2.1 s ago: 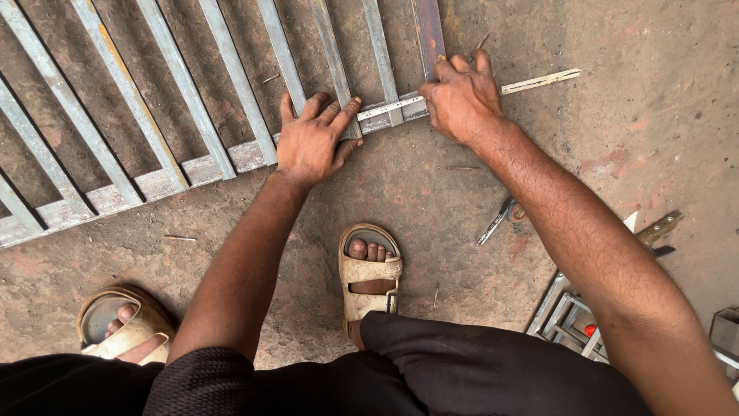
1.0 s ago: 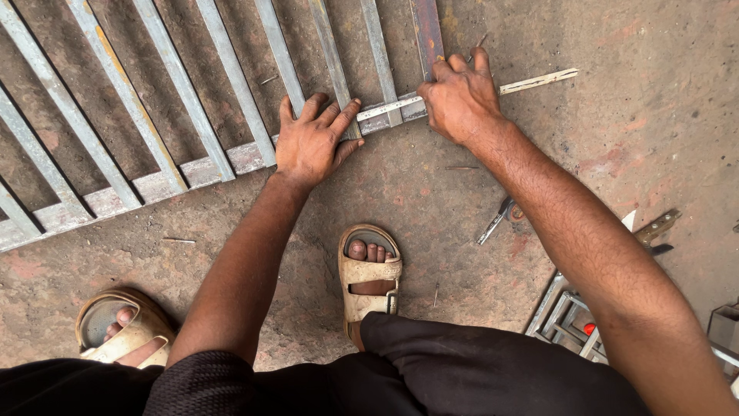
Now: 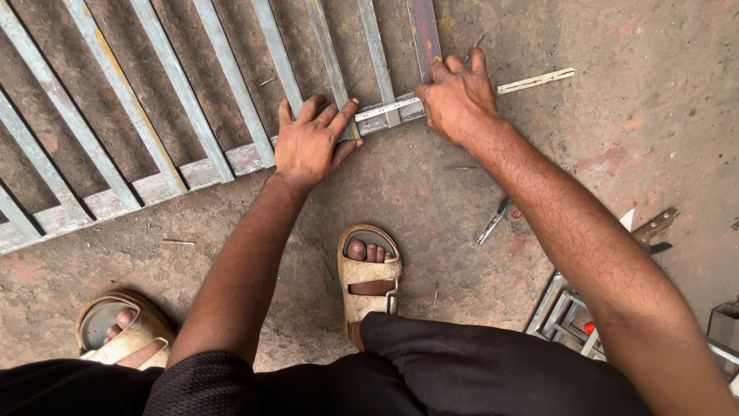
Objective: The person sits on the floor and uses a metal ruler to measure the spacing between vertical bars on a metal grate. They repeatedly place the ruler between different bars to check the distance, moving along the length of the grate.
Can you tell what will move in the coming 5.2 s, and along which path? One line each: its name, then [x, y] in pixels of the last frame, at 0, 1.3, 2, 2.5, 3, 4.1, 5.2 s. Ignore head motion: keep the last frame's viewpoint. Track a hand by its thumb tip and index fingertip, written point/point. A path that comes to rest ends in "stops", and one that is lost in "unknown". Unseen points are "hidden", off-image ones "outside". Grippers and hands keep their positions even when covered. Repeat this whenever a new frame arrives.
small white metal ruler: [389, 107] [352, 119] [349, 118] [348, 119] [341, 111] [306, 132] [283, 144]
left hand: [361, 146]/[353, 102] [324, 157]/[311, 112] [324, 157]/[309, 111] [323, 158]/[309, 112] [307, 166]/[277, 107] [276, 171]/[260, 128] [248, 197]/[214, 125]
right hand: [435, 106]/[429, 100] [397, 119]/[391, 113] [394, 119]/[389, 112] [391, 119]/[386, 113] [383, 108]/[377, 101] [350, 135]/[344, 127] [325, 142]/[321, 137]

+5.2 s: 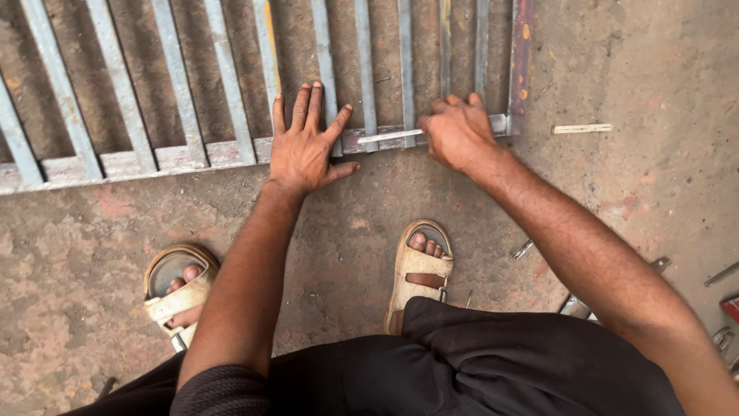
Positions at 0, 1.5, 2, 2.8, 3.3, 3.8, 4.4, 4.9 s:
small white metal ruler: [393, 135] [370, 134] [371, 134] [368, 123] [329, 141] stops
left hand: [359, 173]/[350, 105] [337, 166]/[338, 121] [335, 166]/[337, 120] [321, 171]/[308, 104] [299, 169]/[289, 121] stops
right hand: [434, 140]/[427, 135] [409, 143]/[402, 134] [410, 142]/[402, 135] [415, 137]/[408, 124] [374, 146]/[367, 140] stops

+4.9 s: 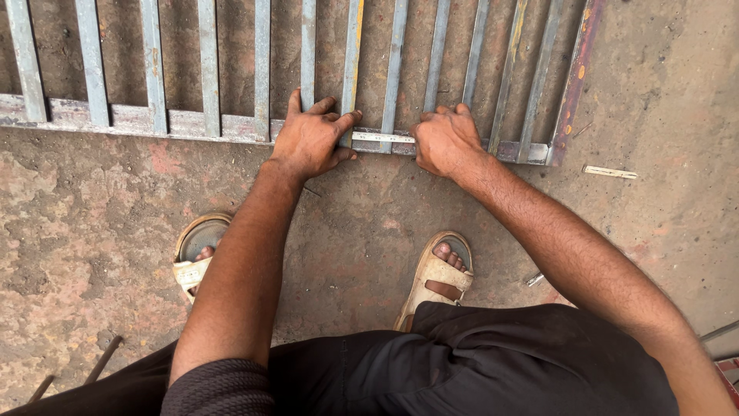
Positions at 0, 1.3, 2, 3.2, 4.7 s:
small white metal ruler: [385, 138] [384, 138] [354, 138] [346, 133] [344, 133]
left hand: [355, 160]/[356, 114] [353, 158]/[357, 113] [318, 166]/[313, 102] [307, 158]/[315, 121] [303, 155]/[313, 122]
right hand: [427, 151]/[422, 143] [427, 152]/[422, 144] [396, 144]/[393, 142] [388, 142]/[386, 140] [387, 141]/[381, 139]

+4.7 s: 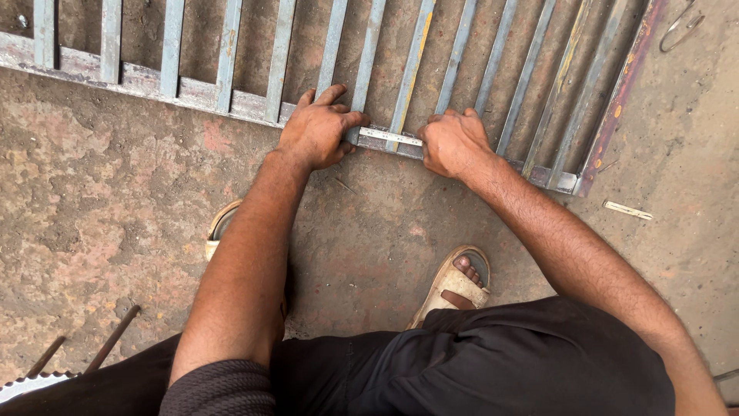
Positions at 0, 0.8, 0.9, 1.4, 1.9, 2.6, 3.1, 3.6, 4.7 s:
small white metal ruler: [393, 136] [392, 138] [393, 137] [392, 138] [393, 136] [386, 122] [360, 133] [354, 130] [349, 130]
left hand: [351, 152]/[365, 122] [349, 150]/[362, 122] [350, 151]/[363, 123] [349, 150]/[361, 123] [347, 155]/[373, 103] [333, 97]/[326, 38] [323, 99]/[327, 47] [308, 146]/[322, 92] [310, 143]/[322, 94]
right hand: [434, 149]/[427, 146] [434, 151]/[429, 151] [434, 151]/[430, 151] [435, 155]/[431, 153] [445, 153]/[430, 149] [422, 140]/[421, 134] [401, 151]/[396, 145] [393, 147]/[394, 143] [388, 144]/[387, 139]

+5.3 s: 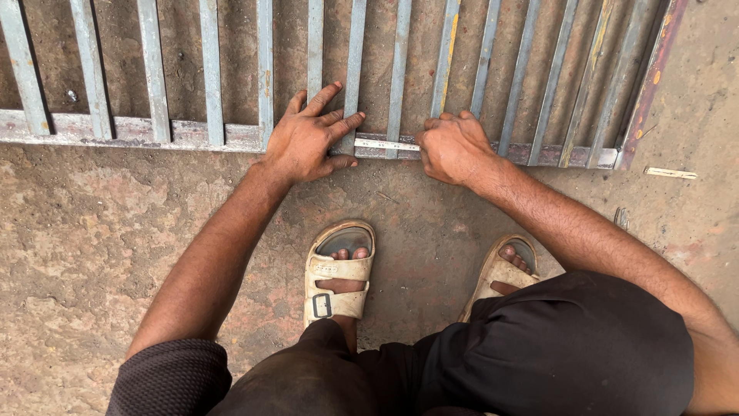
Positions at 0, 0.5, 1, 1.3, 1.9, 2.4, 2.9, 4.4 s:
small white metal ruler: [388, 146] [390, 145] [391, 145] [390, 145] [390, 145] [390, 145] [381, 139] [347, 144]
left hand: [355, 166]/[359, 116] [353, 169]/[361, 115] [353, 168]/[362, 116] [353, 168]/[362, 116] [353, 166]/[361, 116] [353, 165]/[361, 116] [326, 164]/[316, 105] [312, 169]/[317, 129]
right hand: [429, 154]/[426, 149] [432, 154]/[426, 148] [433, 153]/[430, 148] [432, 154]/[430, 148] [432, 156]/[429, 150] [430, 156]/[429, 150] [426, 151]/[420, 144] [385, 153]/[386, 146]

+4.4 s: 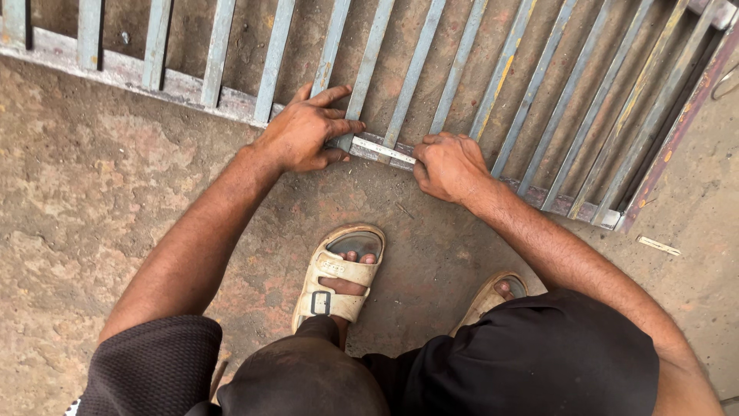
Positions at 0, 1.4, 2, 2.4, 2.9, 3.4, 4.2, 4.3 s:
small white metal ruler: [385, 150] [385, 150] [400, 109] [338, 139] stops
left hand: [347, 166]/[362, 129] [345, 162]/[361, 127] [318, 148]/[294, 113] [310, 141]/[292, 135] [304, 142]/[287, 138] [299, 139]/[281, 134] stops
right hand: [420, 167]/[422, 161] [419, 166]/[421, 160] [456, 140]/[462, 128] [377, 157]/[383, 153] [373, 155]/[376, 151] stops

